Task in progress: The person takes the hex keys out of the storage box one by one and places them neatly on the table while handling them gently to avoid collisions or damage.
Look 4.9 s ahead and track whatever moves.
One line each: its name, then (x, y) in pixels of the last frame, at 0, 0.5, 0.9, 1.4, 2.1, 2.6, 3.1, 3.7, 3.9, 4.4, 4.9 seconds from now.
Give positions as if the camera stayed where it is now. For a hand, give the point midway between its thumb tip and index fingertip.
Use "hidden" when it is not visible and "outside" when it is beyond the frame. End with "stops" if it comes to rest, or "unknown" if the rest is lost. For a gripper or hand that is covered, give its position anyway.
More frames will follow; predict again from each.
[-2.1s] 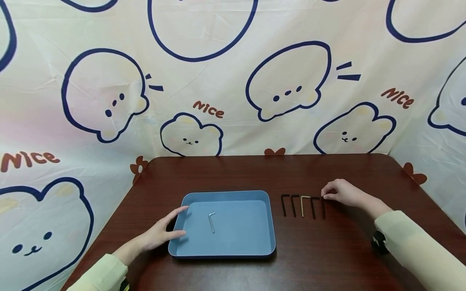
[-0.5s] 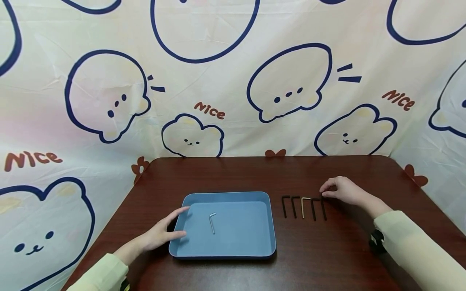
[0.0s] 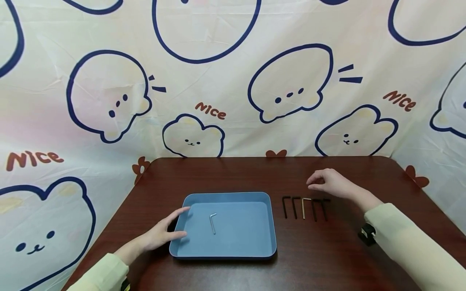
right hand: (303, 186) (282, 187) (263, 187) (243, 191) (221, 204) (212, 204) (207, 214) stops

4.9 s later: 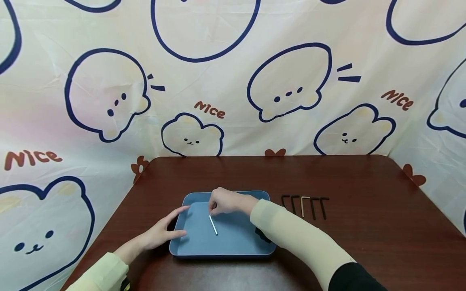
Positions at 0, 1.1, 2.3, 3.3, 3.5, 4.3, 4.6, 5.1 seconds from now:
silver hex key: (213, 224) (230, 199) (270, 189) (317, 187) (327, 187) (336, 197) (336, 200) (334, 204)
right hand: (205, 215) (223, 192) (263, 181) (312, 178) (323, 179) (333, 189) (333, 193) (330, 196)

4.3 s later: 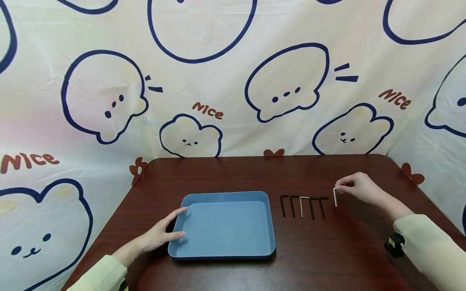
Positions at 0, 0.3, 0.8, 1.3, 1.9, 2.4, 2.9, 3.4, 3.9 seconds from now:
silver hex key: (335, 196) (334, 200) (333, 203) stops
right hand: (332, 189) (331, 193) (328, 196) stops

